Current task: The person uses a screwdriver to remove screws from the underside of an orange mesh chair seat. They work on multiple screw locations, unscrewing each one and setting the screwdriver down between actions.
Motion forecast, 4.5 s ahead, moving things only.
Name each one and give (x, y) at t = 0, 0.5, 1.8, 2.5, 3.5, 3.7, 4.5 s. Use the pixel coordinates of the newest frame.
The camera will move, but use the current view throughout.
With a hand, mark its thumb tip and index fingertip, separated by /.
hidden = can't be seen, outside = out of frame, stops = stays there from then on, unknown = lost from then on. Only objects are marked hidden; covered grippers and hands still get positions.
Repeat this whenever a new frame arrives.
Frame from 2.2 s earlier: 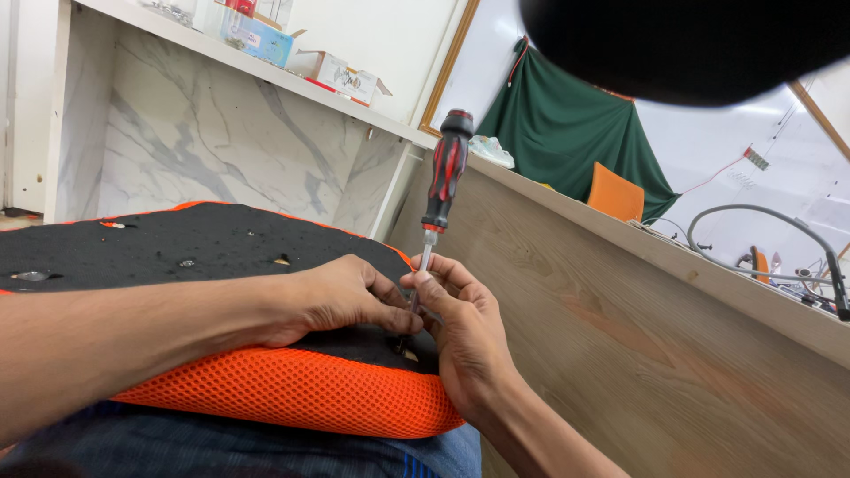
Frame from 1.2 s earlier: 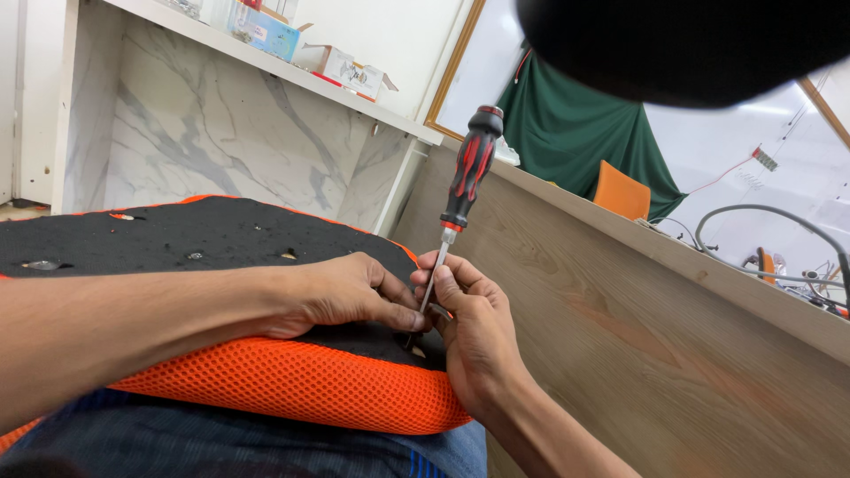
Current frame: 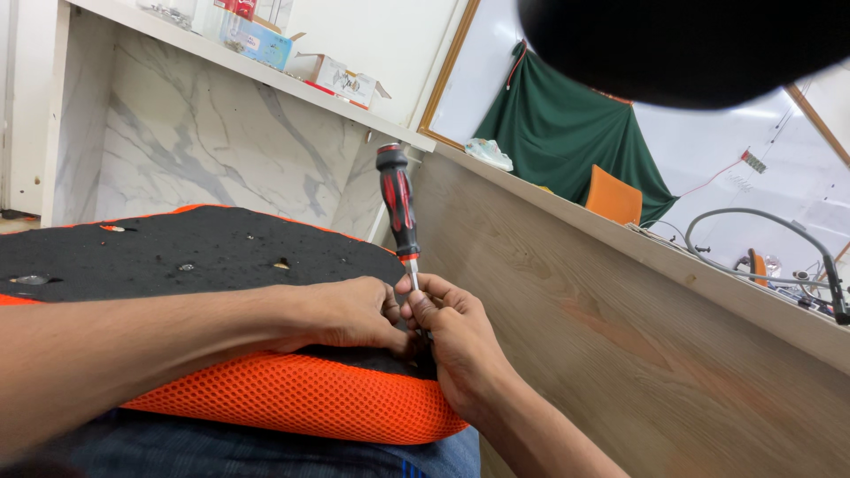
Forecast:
red and black screwdriver: (405, 236) (406, 238) (258, 281) stops
long black screw: hidden hidden hidden hidden (399, 294) (412, 309) (398, 340)
left hand: (412, 355)/(382, 354) (397, 320)/(389, 322) (392, 273)/(395, 307) (386, 263)/(402, 288) (385, 254)/(371, 262) (368, 289)/(358, 290) (370, 293)/(344, 302)
right hand: (412, 291)/(398, 292) (413, 286)/(399, 290) (379, 296)/(376, 298) (376, 296)/(385, 279) (411, 278)/(411, 273) (418, 288)/(416, 282) (399, 322)/(413, 321)

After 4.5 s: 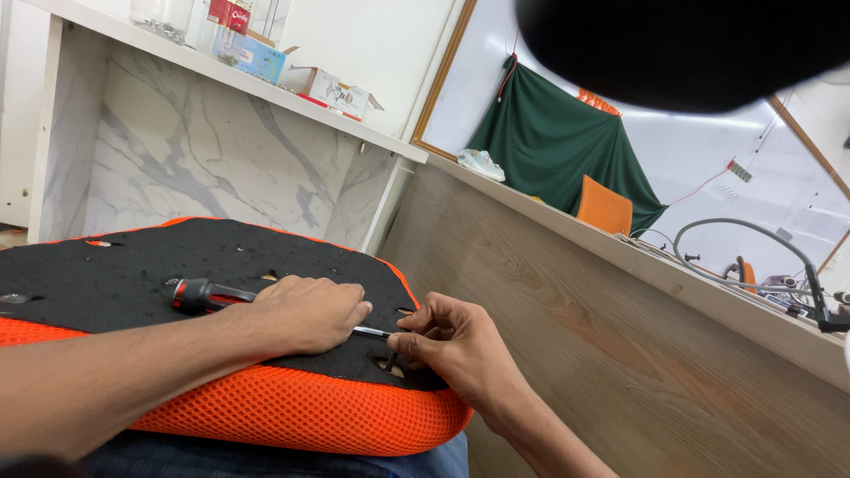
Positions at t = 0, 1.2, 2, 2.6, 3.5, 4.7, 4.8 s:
red and black screwdriver: (259, 305) (259, 305) (259, 305) (259, 305) (259, 305) (325, 285) (359, 267)
left hand: (364, 309)/(339, 318) (366, 313)/(335, 326) (358, 308)/(327, 323) (358, 307)/(327, 321) (358, 309)/(327, 325) (363, 269)/(372, 271) (370, 279)/(377, 286)
right hand: (393, 339)/(407, 338) (381, 363)/(407, 371) (376, 367)/(400, 374) (378, 365)/(400, 369) (383, 354)/(390, 348) (365, 308)/(355, 322) (378, 299)/(367, 304)

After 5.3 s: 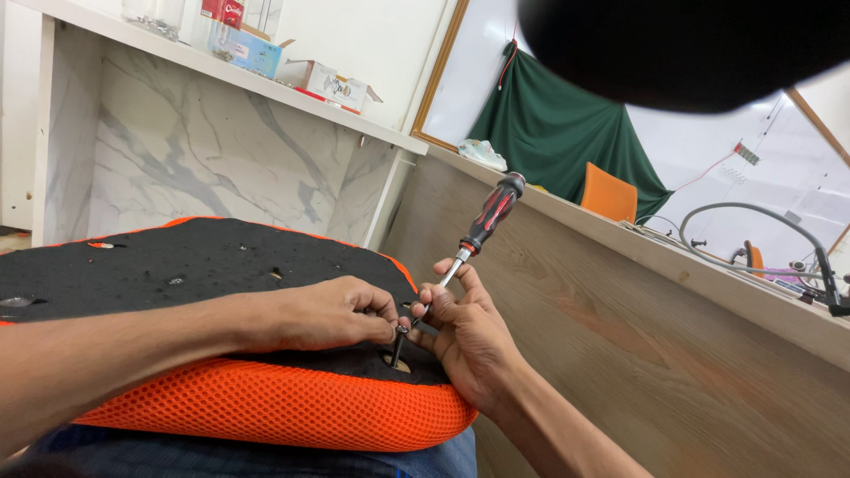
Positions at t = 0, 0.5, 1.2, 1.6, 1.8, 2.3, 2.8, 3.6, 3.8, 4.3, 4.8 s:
red and black screwdriver: (474, 240) (454, 214) (449, 212) (462, 214) (450, 213) (427, 208) (447, 211) (429, 212) (415, 209) (447, 213) (435, 214)
left hand: (393, 337)/(388, 344) (404, 345)/(387, 344) (413, 337)/(397, 337) (411, 346)/(394, 340) (416, 336)/(405, 334) (417, 322)/(413, 322) (422, 322)/(421, 321) (419, 331)/(416, 330) (422, 327)/(430, 330) (417, 329)/(406, 319) (419, 329)/(420, 327)
right hand: (431, 287)/(439, 268) (419, 276)/(417, 263) (415, 275)/(410, 261) (423, 274)/(421, 259) (412, 275)/(411, 263) (408, 273)/(405, 267) (419, 268)/(413, 269) (414, 270)/(407, 268) (418, 273)/(402, 270) (421, 271)/(413, 272) (415, 272)/(405, 275)

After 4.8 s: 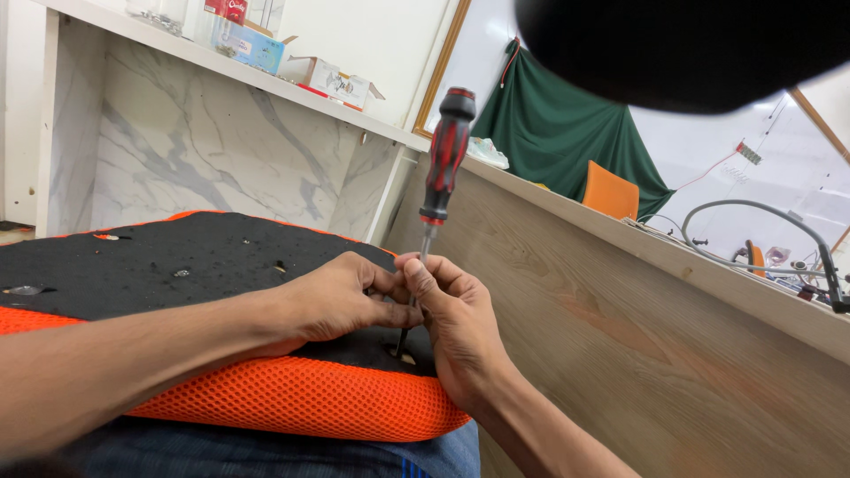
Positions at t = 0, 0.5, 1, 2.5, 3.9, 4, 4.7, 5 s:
red and black screwdriver: (436, 204) (408, 204) (434, 206) (413, 208) (430, 213) (426, 214) (422, 216) (411, 217)
left hand: (419, 320)/(420, 319) (418, 325)/(421, 326) (414, 331)/(415, 330) (417, 326)/(409, 330) (414, 327)/(420, 329) (413, 324)/(418, 322) (410, 335)/(406, 338) (413, 333)/(413, 337)

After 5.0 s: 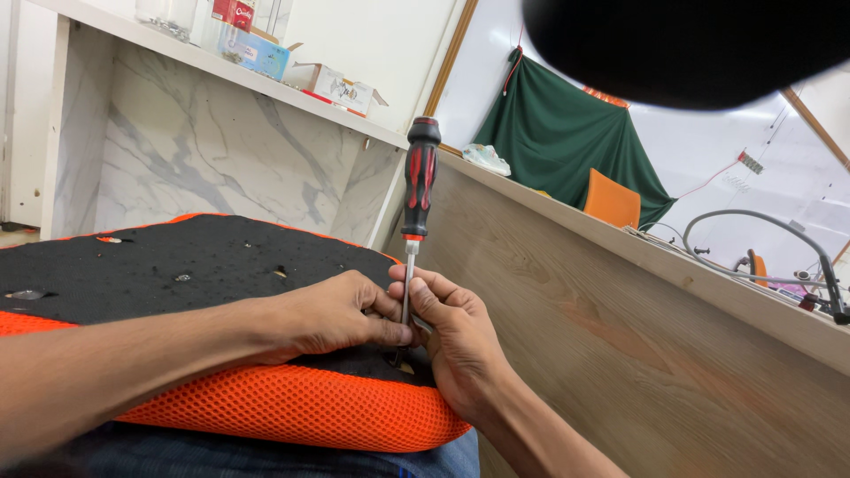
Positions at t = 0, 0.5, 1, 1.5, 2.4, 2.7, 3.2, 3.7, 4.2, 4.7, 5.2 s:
red and black screwdriver: (414, 224) (437, 229) (424, 229) (433, 230) (425, 232) (419, 229) (435, 233) (429, 235) (428, 237) (430, 237) (423, 239)
left hand: (416, 339)/(416, 344) (411, 344)/(400, 343) (416, 336)/(422, 344) (411, 340)/(410, 347) (411, 349)/(410, 349) (414, 345)/(414, 350) (411, 345)/(408, 349) (409, 347)/(412, 350) (403, 354)/(401, 356) (412, 350)/(413, 349) (413, 349)/(416, 354)

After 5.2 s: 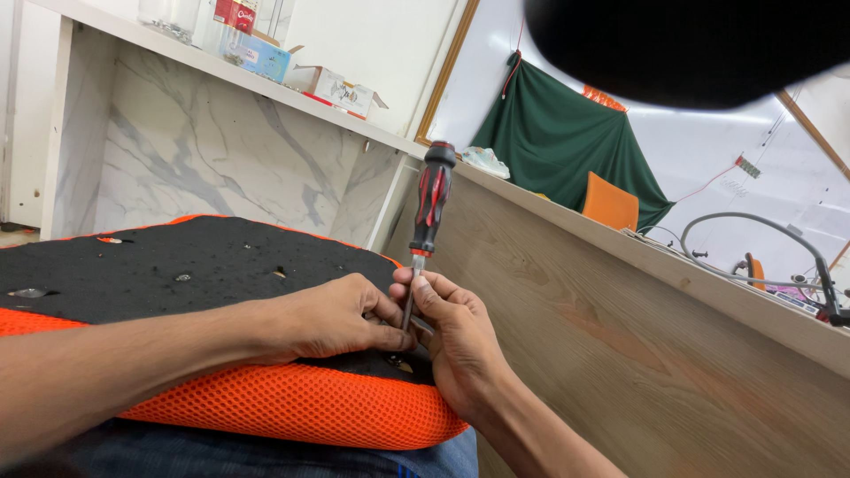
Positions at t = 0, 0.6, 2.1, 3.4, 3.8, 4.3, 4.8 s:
red and black screwdriver: (424, 239) (421, 239) (418, 242) (436, 241) stops
left hand: (413, 349)/(416, 354) (405, 353)/(398, 354) (394, 356)/(393, 354) (403, 358)/(404, 365) stops
right hand: (420, 279)/(405, 285) (409, 279)/(402, 281) (405, 279)/(407, 291) (441, 238)/(414, 237) (430, 243)/(420, 260) (444, 238)/(419, 244) (438, 246)/(417, 253)

